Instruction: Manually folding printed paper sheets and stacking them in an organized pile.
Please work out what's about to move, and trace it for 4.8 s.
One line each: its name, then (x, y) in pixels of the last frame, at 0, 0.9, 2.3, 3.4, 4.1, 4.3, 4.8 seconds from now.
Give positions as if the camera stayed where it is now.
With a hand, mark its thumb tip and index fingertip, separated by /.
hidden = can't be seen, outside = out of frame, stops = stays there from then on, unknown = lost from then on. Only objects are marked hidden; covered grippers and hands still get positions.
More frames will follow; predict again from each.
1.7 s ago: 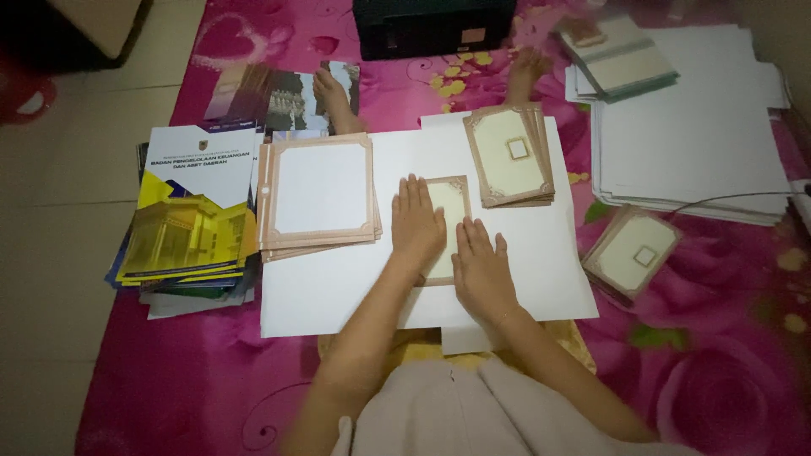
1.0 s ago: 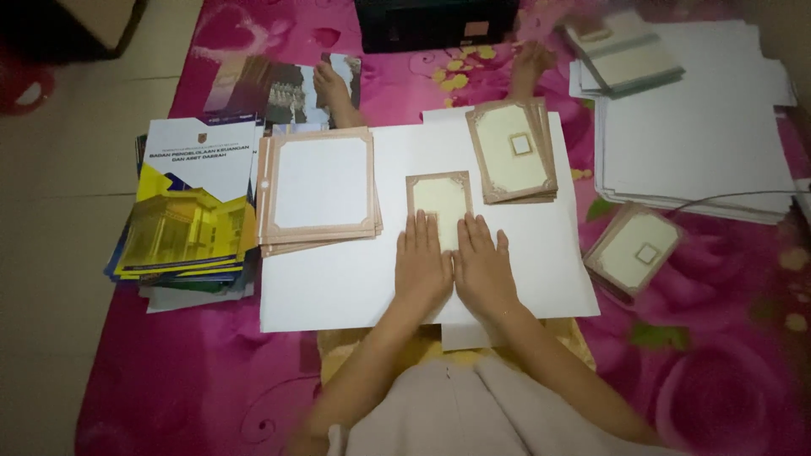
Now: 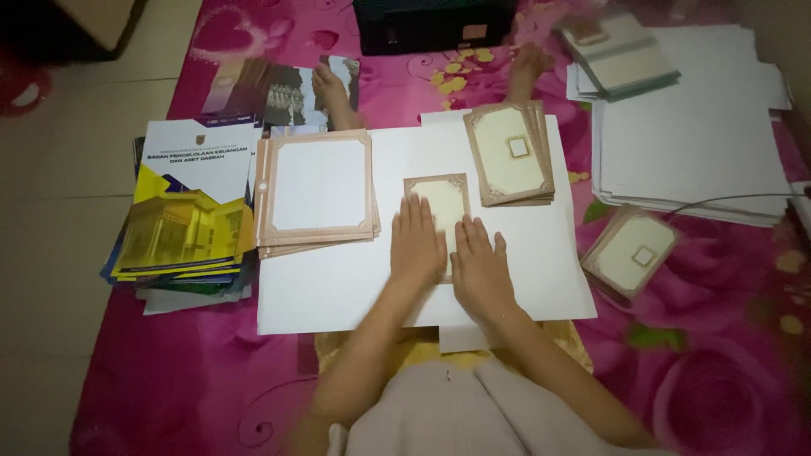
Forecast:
cream card with brown ornate border: (438, 228) (439, 231) (438, 247) (514, 150) stops
cream card with brown ornate border: (316, 186) (316, 186) (316, 186) (316, 186) (312, 186) (327, 176) (433, 225)
left hand: (441, 230)/(424, 201) (438, 212)/(423, 186) (423, 281)/(390, 265) (496, 211)/(480, 183) (294, 213)/(250, 217) (288, 209)/(251, 213) (403, 226)/(400, 194)
right hand: (454, 251)/(458, 225) (454, 253)/(458, 226) (449, 260)/(449, 256) (518, 167)/(547, 147) (345, 210)/(371, 176) (374, 208)/(385, 181) (456, 255)/(461, 235)

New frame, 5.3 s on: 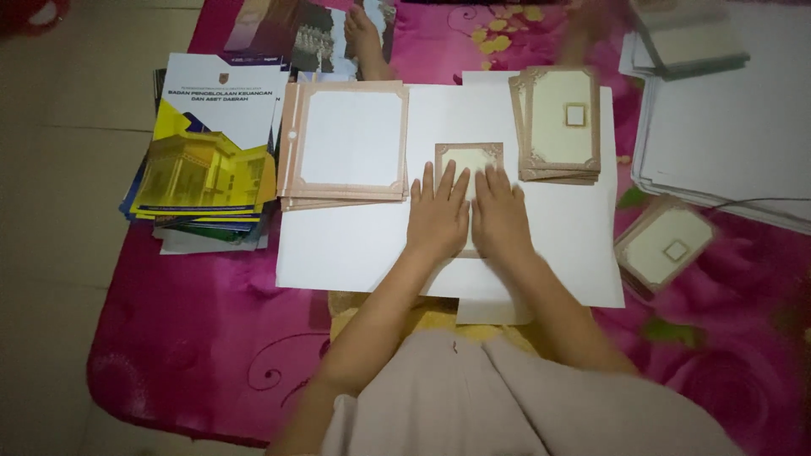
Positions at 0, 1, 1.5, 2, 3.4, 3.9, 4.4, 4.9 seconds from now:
right hand: (476, 200)/(478, 176) (478, 229)/(480, 201) (477, 234)/(479, 207) (478, 227)/(480, 199) (478, 191)/(483, 165) (479, 188)/(483, 162) (478, 183)/(480, 158) (475, 176)/(477, 151)

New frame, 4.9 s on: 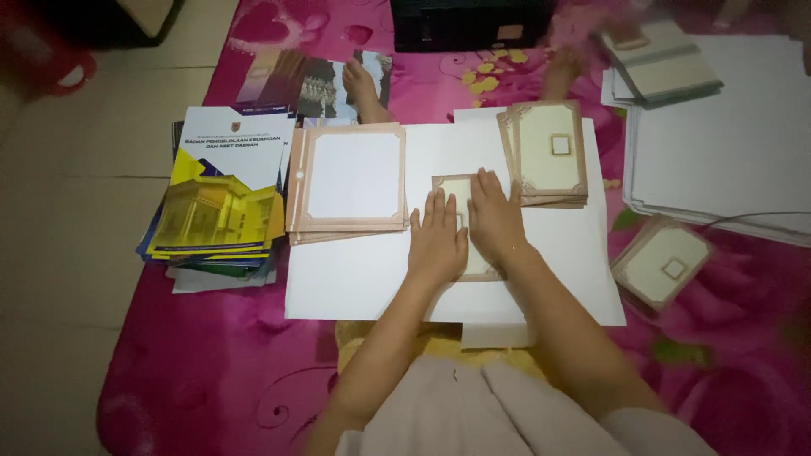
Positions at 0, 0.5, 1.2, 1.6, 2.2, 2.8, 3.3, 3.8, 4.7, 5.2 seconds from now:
left hand: (462, 228)/(450, 199) (463, 229)/(451, 199) (464, 229)/(452, 200) (464, 230)/(452, 200) (463, 231)/(452, 200) (462, 230)/(452, 201) (473, 234)/(458, 202) (470, 223)/(454, 194) (468, 205)/(452, 177) (470, 213)/(454, 185)
right hand: (473, 204)/(474, 181) (478, 205)/(480, 182) (477, 232)/(479, 208) (475, 212)/(477, 188) (473, 222)/(474, 196) (477, 230)/(478, 205) (483, 251)/(484, 225) stops

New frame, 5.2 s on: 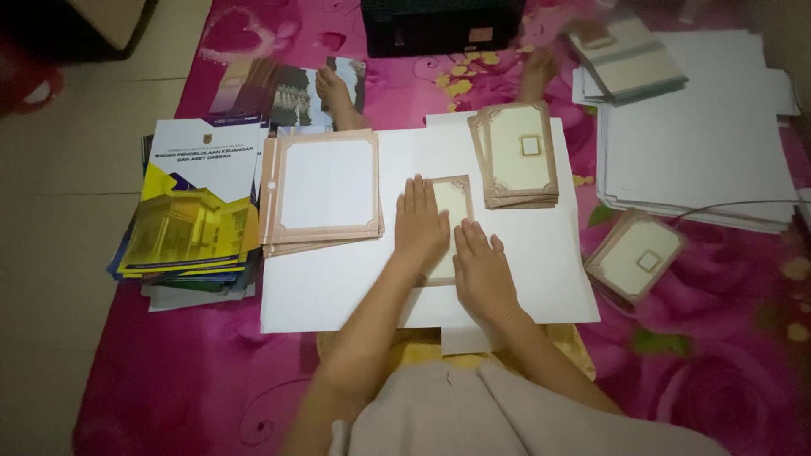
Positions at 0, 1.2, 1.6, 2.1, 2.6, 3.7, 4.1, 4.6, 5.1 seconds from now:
left hand: (444, 214)/(427, 187) (442, 209)/(423, 183) (441, 214)/(424, 187) (444, 219)/(427, 192) (446, 235)/(431, 208) (443, 220)/(425, 194) (446, 253)/(430, 223) (448, 244)/(433, 214) (447, 245)/(430, 215)

